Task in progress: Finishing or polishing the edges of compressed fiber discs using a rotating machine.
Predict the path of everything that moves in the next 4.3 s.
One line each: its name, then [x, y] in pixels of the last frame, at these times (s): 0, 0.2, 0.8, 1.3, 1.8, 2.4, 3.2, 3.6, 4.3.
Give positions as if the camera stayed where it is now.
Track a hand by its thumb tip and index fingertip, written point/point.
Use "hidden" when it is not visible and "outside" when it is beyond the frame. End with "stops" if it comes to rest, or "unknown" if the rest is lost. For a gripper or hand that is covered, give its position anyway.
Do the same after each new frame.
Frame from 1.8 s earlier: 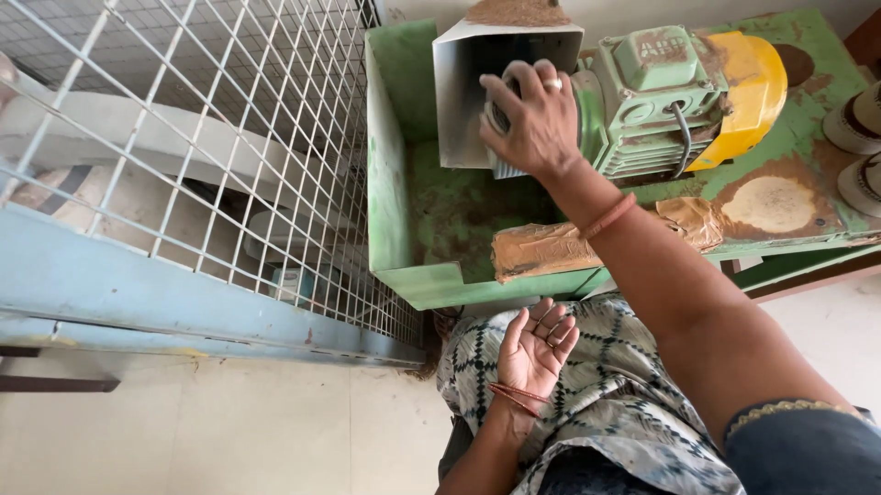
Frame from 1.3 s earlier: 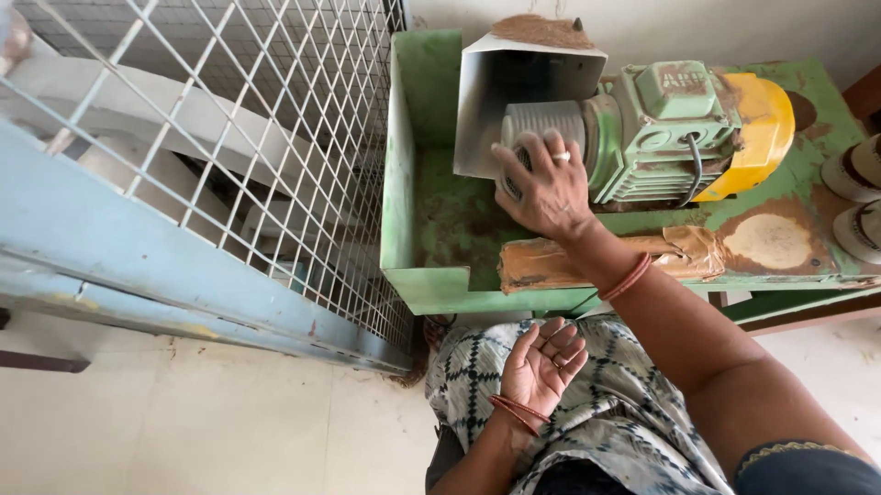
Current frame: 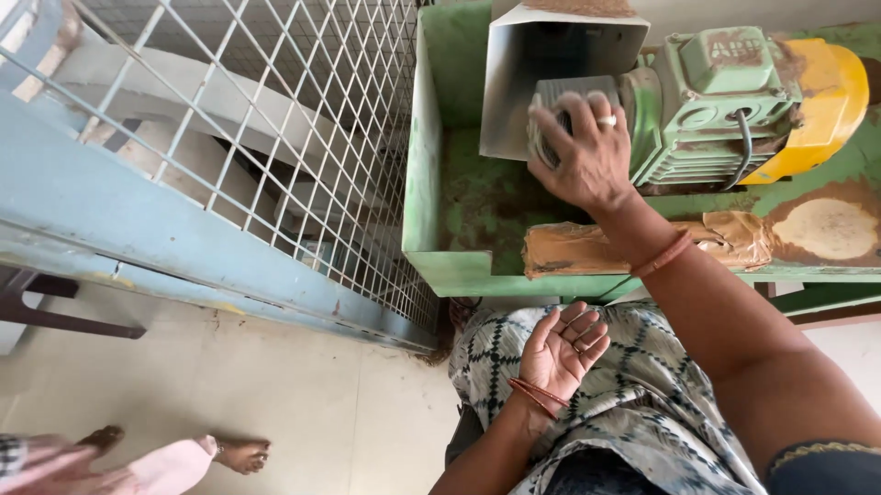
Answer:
brown fiber disc with white rim: [557, 135] [554, 76] [555, 73] [590, 211] [570, 316] [842, 217] [609, 67] [595, 153] [582, 124]
left hand: [554, 312]/[580, 309] [541, 310]/[568, 304] [538, 303]/[563, 295] [543, 299]/[572, 297] [542, 275]/[592, 271] [547, 267]/[612, 265] [534, 288]/[602, 283] [545, 286]/[614, 290] [542, 286]/[608, 288]
right hand: [535, 153]/[534, 114] [532, 91]/[537, 51] [524, 87]/[533, 45] [577, 216]/[574, 176] [559, 346]/[567, 284] [797, 217]/[839, 182] [580, 85]/[595, 45] [567, 174]/[574, 142] [555, 145]/[564, 107]

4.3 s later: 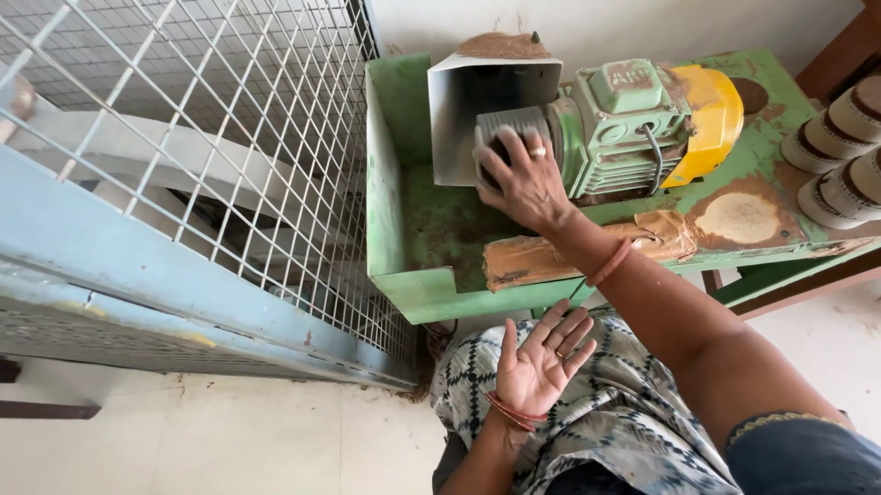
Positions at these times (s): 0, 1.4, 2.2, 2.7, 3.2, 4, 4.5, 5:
brown fiber disc with white rim: [500, 162] [644, 189] [831, 97] outside outside outside hidden hidden
brown fiber disc with white rim: [750, 95] [750, 95] [750, 95] [748, 85] [809, 227] [723, 173] [545, 139] [540, 171]
left hand: [508, 320]/[569, 304] [490, 316]/[549, 302] [465, 318]/[521, 302] [461, 324]/[508, 309] [507, 294]/[562, 285] [503, 302]/[554, 284] [526, 315]/[575, 300] [523, 315]/[571, 302]
right hand: [482, 186]/[479, 152] [616, 202]/[632, 159] [815, 90]/[849, 56] [732, 138]/[724, 100] [750, 258]/[835, 229] [748, 165]/[718, 137] [519, 158]/[525, 129] [521, 186]/[521, 150]

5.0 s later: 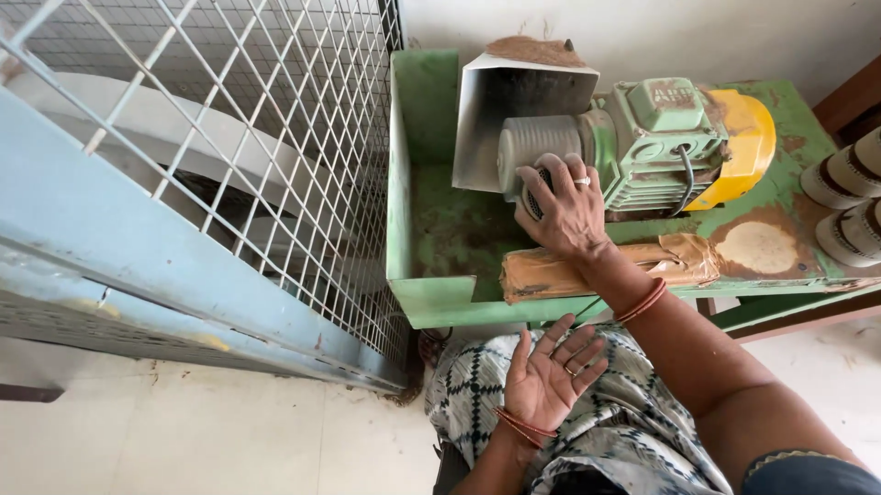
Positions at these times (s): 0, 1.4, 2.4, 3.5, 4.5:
brown fiber disc with white rim: [541, 191] [529, 118] [517, 155] [517, 99] [488, 177]
left hand: [522, 331]/[569, 317] [515, 322]/[557, 308] [513, 316]/[553, 301] [504, 311]/[541, 293] [504, 310]/[543, 294]
right hand: [519, 203]/[520, 168] [511, 129]/[513, 97] [498, 167]/[500, 133] [496, 112]/[499, 79] [475, 192]/[462, 159]

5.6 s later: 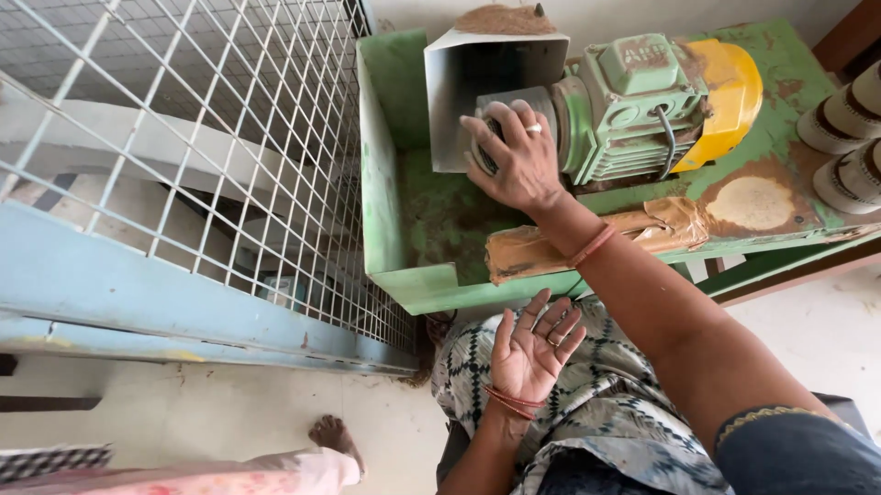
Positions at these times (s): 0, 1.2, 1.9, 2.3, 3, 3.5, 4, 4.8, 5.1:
brown fiber disc with white rim: [493, 144] [552, 123] [552, 129] [560, 86] [542, 306] [574, 308] [797, 198] [768, 197] [767, 217]
left hand: [507, 312]/[545, 294] [522, 313]/[563, 300] [528, 316]/[569, 302] [525, 316]/[566, 304] [496, 289]/[543, 273] [496, 303]/[558, 289] [503, 293]/[570, 286] [501, 297]/[565, 289] [508, 296]/[569, 289]
right hand: [468, 157]/[464, 118] [528, 134]/[532, 99] [528, 145]/[532, 106] [532, 104]/[538, 66] [559, 282]/[535, 260] [561, 331]/[568, 270] [753, 198]/[801, 158] [733, 202]/[755, 174] [734, 220]/[758, 199]

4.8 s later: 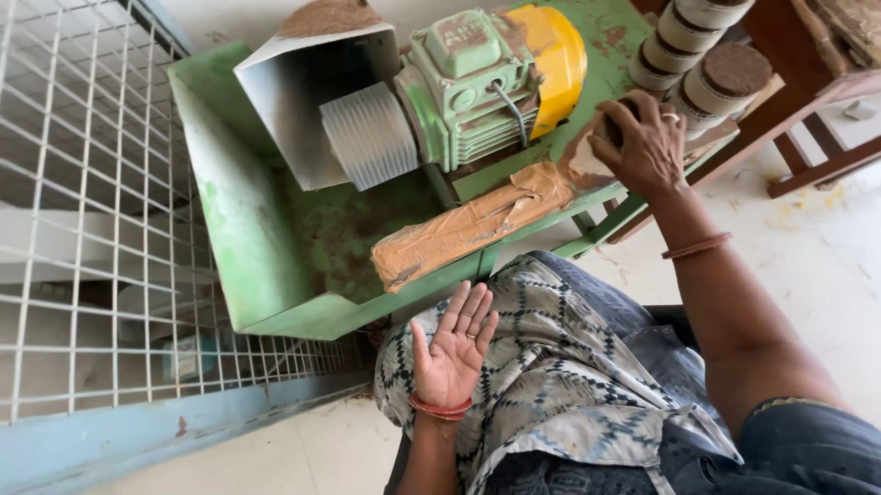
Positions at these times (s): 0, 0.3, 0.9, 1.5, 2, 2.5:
brown fiber disc with white rim: [619, 127] [629, 143] [489, 181] [382, 188] [362, 154] [341, 137]
left hand: [407, 318]/[468, 284] [415, 314]/[471, 282] [422, 333]/[476, 303] [415, 341]/[470, 306] stops
right hand: [592, 142]/[601, 108] [603, 156]/[616, 129] [469, 200]/[464, 165] [367, 209]/[350, 184] [354, 179]/[340, 152] [332, 164]/[319, 136]

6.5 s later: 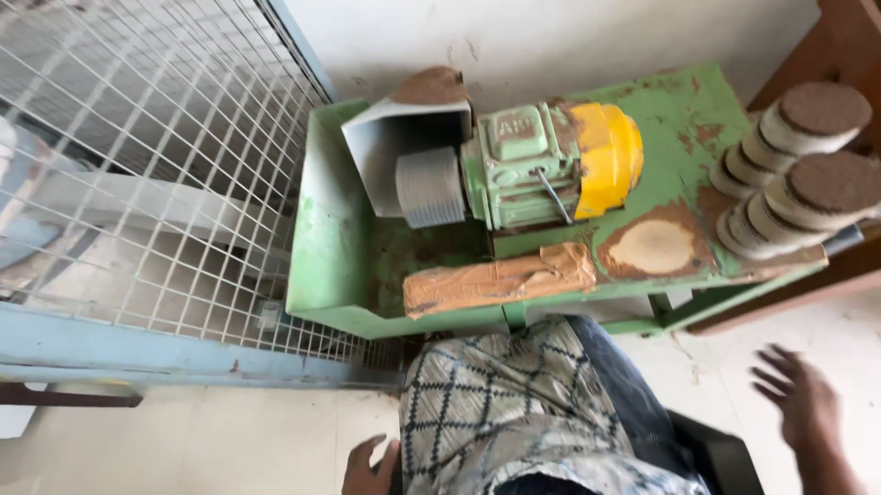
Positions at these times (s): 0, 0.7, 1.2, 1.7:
right hand: [804, 357]/[779, 346] [694, 356]/[691, 352] [641, 341]/[659, 330] [743, 275]/[797, 257]

